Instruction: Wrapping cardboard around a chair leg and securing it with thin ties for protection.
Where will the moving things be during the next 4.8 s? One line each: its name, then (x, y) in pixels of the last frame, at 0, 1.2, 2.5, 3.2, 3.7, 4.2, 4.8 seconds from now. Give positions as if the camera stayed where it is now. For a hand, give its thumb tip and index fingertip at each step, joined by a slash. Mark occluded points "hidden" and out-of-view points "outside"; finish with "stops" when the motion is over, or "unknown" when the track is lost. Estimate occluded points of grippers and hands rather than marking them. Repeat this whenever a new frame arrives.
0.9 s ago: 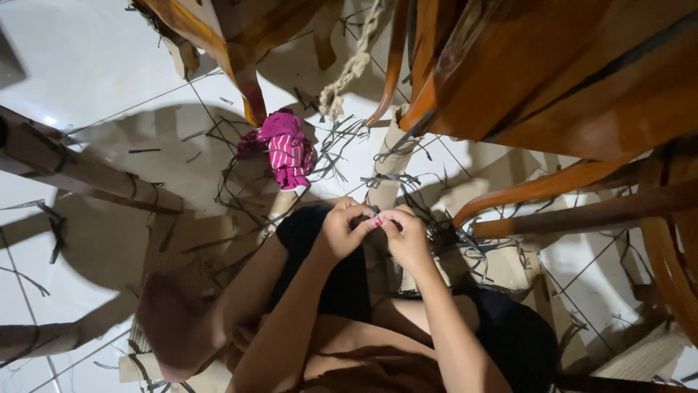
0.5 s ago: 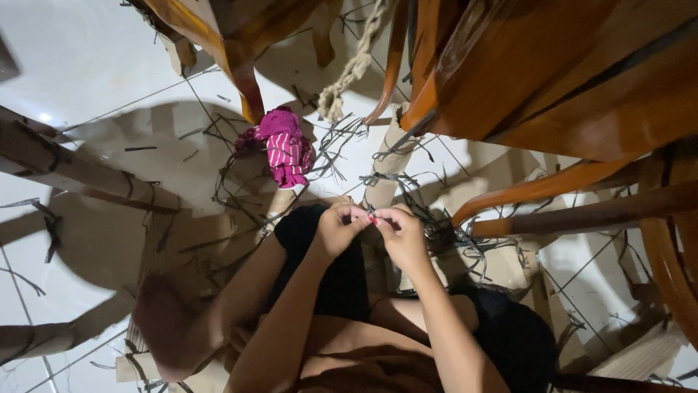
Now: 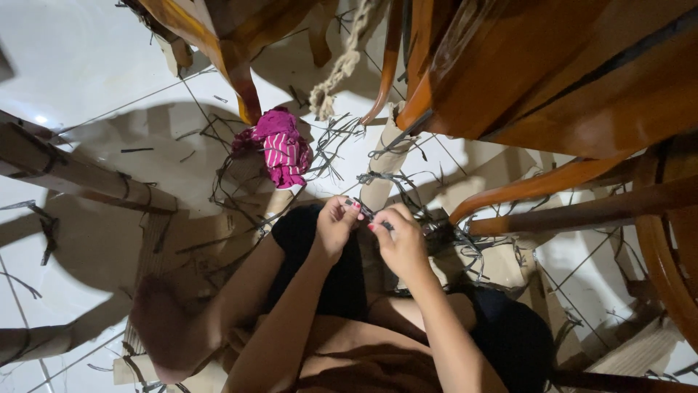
thin black tie: (368, 214) (377, 208) (377, 205) (387, 214) (386, 214) (380, 205) (380, 204)
left hand: (357, 203)/(357, 206) (356, 202)/(346, 198) (357, 203)/(363, 218) (378, 210)/(384, 218) (386, 217)/(389, 208) (377, 210)/(378, 201) (380, 214)/(373, 190)
right hand: (374, 224)/(375, 224) (395, 210)/(405, 217) (391, 206)/(400, 215) (393, 216)/(397, 206) (393, 210)/(387, 211) (385, 211)/(380, 213) (389, 205)/(387, 205)

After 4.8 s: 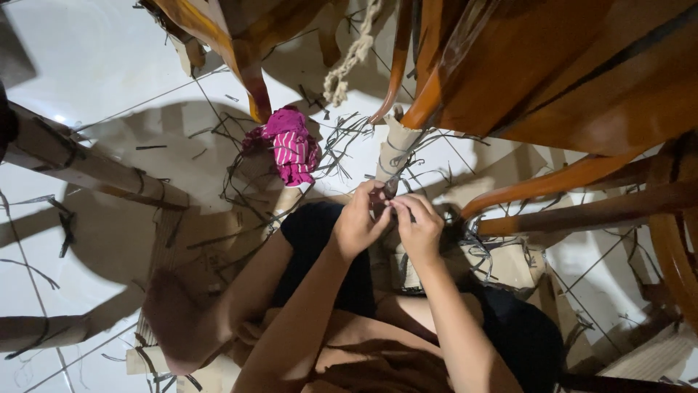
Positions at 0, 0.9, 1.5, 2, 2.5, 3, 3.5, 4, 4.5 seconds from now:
left hand: (387, 209)/(380, 185) (382, 208)/(377, 184) (383, 203)/(382, 196) (377, 205)/(374, 192) (380, 202)/(369, 184) (378, 205)/(367, 184) (372, 209)/(368, 198) (367, 202)/(362, 197) (379, 217)/(375, 206)
right hand: (396, 199)/(394, 200) (390, 205)/(387, 203) (391, 210)/(384, 207) (387, 206)/(386, 204) (385, 204)/(385, 203) (382, 206)/(382, 205) (385, 211)/(377, 209) (400, 203)/(392, 201) (407, 214)/(412, 199)

